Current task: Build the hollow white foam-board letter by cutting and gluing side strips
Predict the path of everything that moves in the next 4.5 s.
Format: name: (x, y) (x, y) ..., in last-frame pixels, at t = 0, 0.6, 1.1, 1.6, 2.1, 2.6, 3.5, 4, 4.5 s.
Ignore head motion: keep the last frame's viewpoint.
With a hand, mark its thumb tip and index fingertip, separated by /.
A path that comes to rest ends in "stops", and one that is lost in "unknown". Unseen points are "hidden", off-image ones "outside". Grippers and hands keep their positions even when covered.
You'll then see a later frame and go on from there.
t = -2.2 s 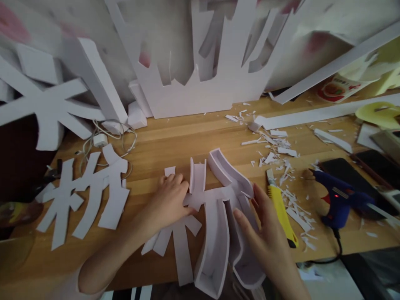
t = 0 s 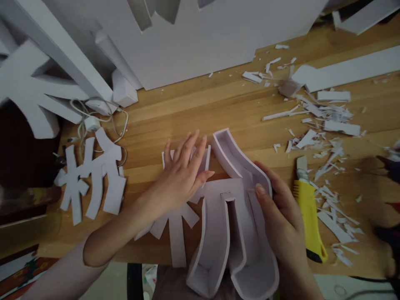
hollow white foam-board letter with side walls: (216, 211) (216, 209) (215, 211) (215, 211) (214, 214) (215, 215) (215, 215) (214, 220) (213, 228)
left hand: (208, 169)/(208, 139) (174, 211)/(204, 188) (177, 209)/(205, 188) (177, 209)/(205, 186) (180, 213)/(205, 189) (176, 207)/(206, 189) (179, 203)/(206, 184) (178, 208)/(200, 195) (185, 207)/(196, 197)
right hand: (257, 186)/(257, 165) (257, 186)/(256, 165) (257, 185)/(257, 164) (257, 185)/(258, 165) (251, 187)/(256, 167) (249, 187)/(255, 168) (251, 186)/(256, 169) (255, 202)/(252, 173) (314, 227)/(285, 190)

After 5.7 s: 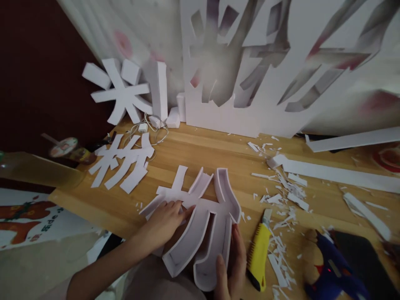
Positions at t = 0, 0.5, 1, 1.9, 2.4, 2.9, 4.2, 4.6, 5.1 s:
hollow white foam-board letter with side walls: (199, 222) (200, 221) (198, 219) (192, 217) (195, 220) (195, 220) (196, 222) (197, 219) (199, 217)
left hand: (176, 215)/(194, 207) (176, 220)/(194, 208) (170, 176)/(162, 179) (152, 195)/(160, 183) (152, 219)/(149, 190) (133, 194)/(137, 186) (174, 180)/(176, 178) (172, 178)/(176, 171) (174, 176)/(177, 157)
right hand: (222, 254)/(237, 231) (230, 253)/(237, 230) (239, 259)/(233, 243) (240, 258)/(233, 248) (237, 255)/(234, 255) (232, 255)/(230, 255) (233, 252)/(233, 248) (232, 252)/(233, 241) (225, 251)/(231, 235)

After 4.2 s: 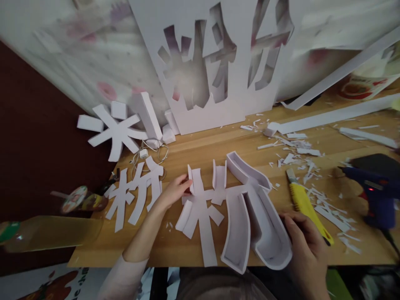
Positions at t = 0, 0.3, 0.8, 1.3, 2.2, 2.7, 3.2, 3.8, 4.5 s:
small rectangular white foam strip: (190, 179) (190, 178) (191, 177) (191, 176) (193, 246) (195, 247) (195, 253) (198, 252) (193, 243)
left hand: (195, 181)/(195, 181) (193, 179)/(193, 175) (193, 179)/(188, 163) (193, 179)/(189, 164) (188, 254)/(190, 220) (192, 250)/(190, 217) (190, 256)/(189, 222) (200, 252)/(196, 221) (190, 257)/(190, 268)
right hand: (285, 218)/(282, 218) (283, 219)/(278, 211) (277, 222)/(273, 206) unknown

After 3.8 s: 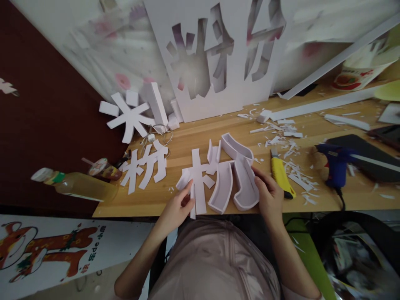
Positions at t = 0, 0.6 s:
left hand: (194, 199)/(193, 182) (186, 202)/(186, 210)

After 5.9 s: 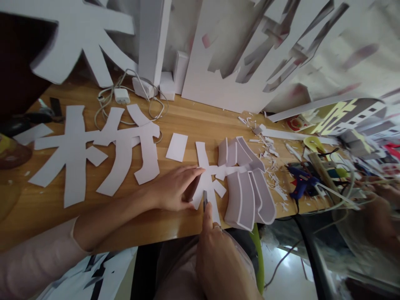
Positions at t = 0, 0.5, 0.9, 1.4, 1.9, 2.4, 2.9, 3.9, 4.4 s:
yellow utility knife: (206, 210) (206, 214) (212, 213) (209, 212) (213, 214) (215, 212) (215, 211) (239, 204) (256, 193)
right hand: (200, 242)/(194, 209) (203, 246)/(195, 213) (219, 255)/(210, 211) (217, 250)/(206, 210) (215, 240)/(203, 205) (212, 242)/(205, 210) (214, 247)/(205, 215) (246, 212)/(235, 197) (227, 193)/(222, 194)

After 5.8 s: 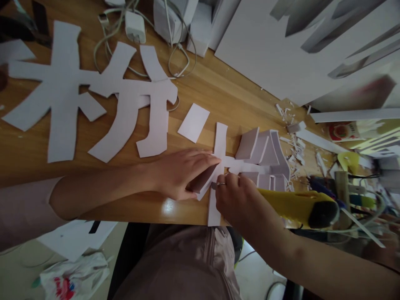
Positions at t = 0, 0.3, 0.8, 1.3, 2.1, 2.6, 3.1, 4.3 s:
yellow utility knife: (281, 205) (280, 201) (282, 212) (285, 217) (299, 227) (313, 297) outside (213, 207)
right hand: (231, 192)/(227, 191) (233, 192)/(227, 195) (231, 193)/(227, 191) (224, 191)/(230, 194) (228, 197)/(233, 202) (293, 272)/(272, 260) outside/(261, 272) (210, 227)/(203, 222)

